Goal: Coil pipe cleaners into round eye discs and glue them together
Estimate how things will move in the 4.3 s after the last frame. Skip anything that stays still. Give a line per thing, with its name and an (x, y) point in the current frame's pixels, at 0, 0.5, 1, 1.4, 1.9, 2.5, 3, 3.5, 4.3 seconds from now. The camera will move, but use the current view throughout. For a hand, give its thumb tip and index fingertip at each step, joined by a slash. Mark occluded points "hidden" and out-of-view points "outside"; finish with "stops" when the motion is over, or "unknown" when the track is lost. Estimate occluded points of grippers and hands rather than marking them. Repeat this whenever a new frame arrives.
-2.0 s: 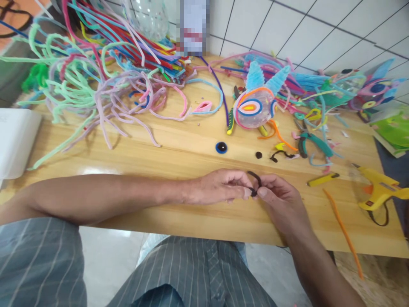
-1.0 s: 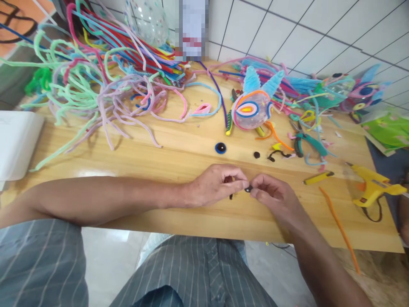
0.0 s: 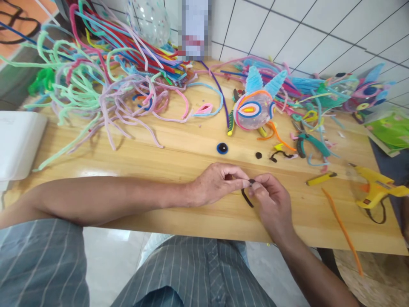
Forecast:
left hand: (250, 184)/(249, 188) (246, 185)/(246, 189) (242, 189)/(243, 192) (242, 187)/(242, 192) (248, 182)/(245, 185) (240, 187)/(240, 192) (250, 185)/(247, 190) (242, 192)/(240, 193) (251, 182)/(246, 184)
right hand: (251, 183)/(253, 186) (250, 185)/(252, 188) (249, 188)/(251, 194) (250, 188)/(254, 195) (248, 182)/(251, 187) (252, 190)/(251, 193) (253, 182)/(254, 188) (254, 186)/(252, 190) (253, 180)/(254, 186)

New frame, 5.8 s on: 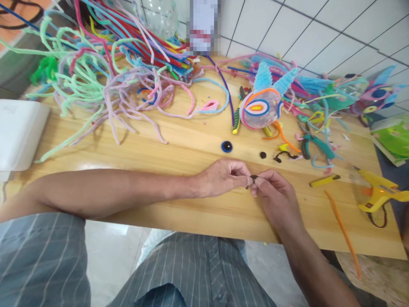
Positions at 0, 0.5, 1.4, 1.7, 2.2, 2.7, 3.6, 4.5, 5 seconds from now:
black pipe cleaner coil with white center: (254, 178) (251, 184) (255, 179) (251, 188) (252, 181) (252, 182) (250, 185) (250, 182) (254, 177)
left hand: (250, 181)/(249, 184) (247, 187)/(245, 190) (252, 180)/(248, 185) (245, 187)/(244, 193) (248, 183)/(246, 187) (246, 182)/(245, 185) (243, 184)/(244, 188) (243, 182)/(245, 187) (252, 180)/(246, 182)
right hand: (256, 179)/(257, 182) (255, 186)/(255, 189) (255, 181)/(257, 183) (251, 189)/(252, 192) (254, 182)/(255, 187) (258, 180)/(257, 181) (252, 185)/(253, 187) (251, 183)/(253, 188) (255, 178)/(258, 184)

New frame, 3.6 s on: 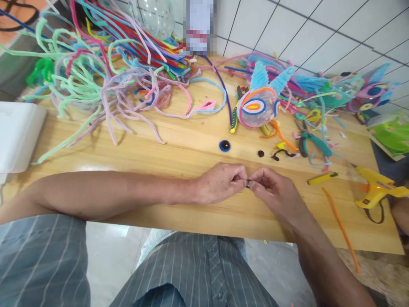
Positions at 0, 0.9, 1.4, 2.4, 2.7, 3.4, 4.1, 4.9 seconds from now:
black pipe cleaner coil with white center: (249, 183) (248, 180) (252, 176) (257, 171) (255, 171) stops
left hand: (242, 182)/(243, 187) (241, 181)/(243, 185) (250, 178)/(244, 181) (263, 177)/(252, 176) (263, 178)/(249, 177) (255, 171)/(246, 174) (249, 167)/(244, 172) (258, 175)/(258, 169)
right hand: (250, 183)/(251, 185) (249, 181)/(251, 187) (253, 176)/(256, 182) (258, 171)/(258, 177) (256, 171)/(257, 176) (251, 173)/(255, 178) (249, 173)/(252, 173) (251, 175)/(253, 178)

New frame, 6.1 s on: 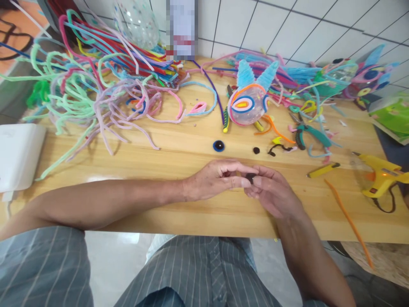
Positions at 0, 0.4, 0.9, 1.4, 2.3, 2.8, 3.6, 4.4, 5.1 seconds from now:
black pipe cleaner coil with white center: (250, 178) (247, 178) (246, 178) (242, 179) (243, 168) (241, 169) (239, 166) (240, 165) (241, 162)
left hand: (254, 187)/(258, 176) (255, 186)/(251, 179) (251, 184)/(252, 177) (251, 188)/(247, 182) (241, 183)/(240, 176) (235, 204)/(233, 206) (237, 204)/(229, 208) stops
right hand: (250, 179)/(253, 181) (246, 179)/(249, 182) (246, 178)/(251, 185) (243, 182)/(246, 187) (254, 173)/(254, 176) (245, 174)/(242, 168) (254, 162)/(252, 163) (241, 167)/(239, 165) (240, 169)/(236, 169)

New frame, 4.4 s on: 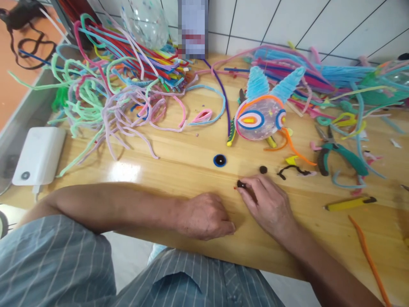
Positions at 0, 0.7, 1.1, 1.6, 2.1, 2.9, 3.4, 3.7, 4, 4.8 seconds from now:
black pipe cleaner coil with white center: (241, 184) (242, 181) (242, 183) (242, 183) (241, 184) (225, 166) stops
left hand: (230, 228)/(223, 230) (229, 227)/(222, 228) (231, 229)/(221, 228) (230, 229)/(220, 228) (230, 175)/(230, 153) (221, 167)/(223, 162) (223, 168)/(224, 163) (221, 169)/(224, 162) (221, 169)/(224, 162) (225, 171)/(225, 162)
right hand: (242, 186)/(240, 184) (240, 190)/(236, 188) (268, 203)/(265, 204) (324, 281)/(324, 266) (242, 189)/(241, 178) (225, 169)/(225, 163) (229, 170)/(229, 158) (229, 169)/(227, 162) (230, 168)/(227, 161) (235, 172)/(230, 160)

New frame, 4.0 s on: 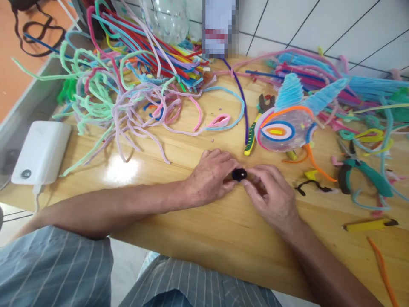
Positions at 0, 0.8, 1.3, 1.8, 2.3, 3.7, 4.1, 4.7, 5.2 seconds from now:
black pipe cleaner coil with white center: (240, 174) (238, 176) (242, 179) (246, 212) stops
bent black pipe cleaner with pink tip: (313, 182) (313, 182) (313, 182) (308, 182) hidden (303, 200) (321, 195) (267, 210) (266, 204)
left hand: (235, 178)/(239, 171) (241, 181)/(240, 171) (245, 187)/(244, 174) (248, 214)/(243, 196) (250, 211)/(242, 194) (250, 211)/(244, 197) (249, 208)/(243, 198) (259, 221)/(254, 210) (259, 212)/(251, 210)
right hand: (246, 179)/(244, 172) (251, 184)/(248, 171) (254, 186)/(249, 176) (321, 194)/(313, 184) (284, 184)/(281, 183) (301, 199)/(299, 187) (323, 194)/(319, 197) (268, 215)/(262, 213) (269, 211)/(263, 209)

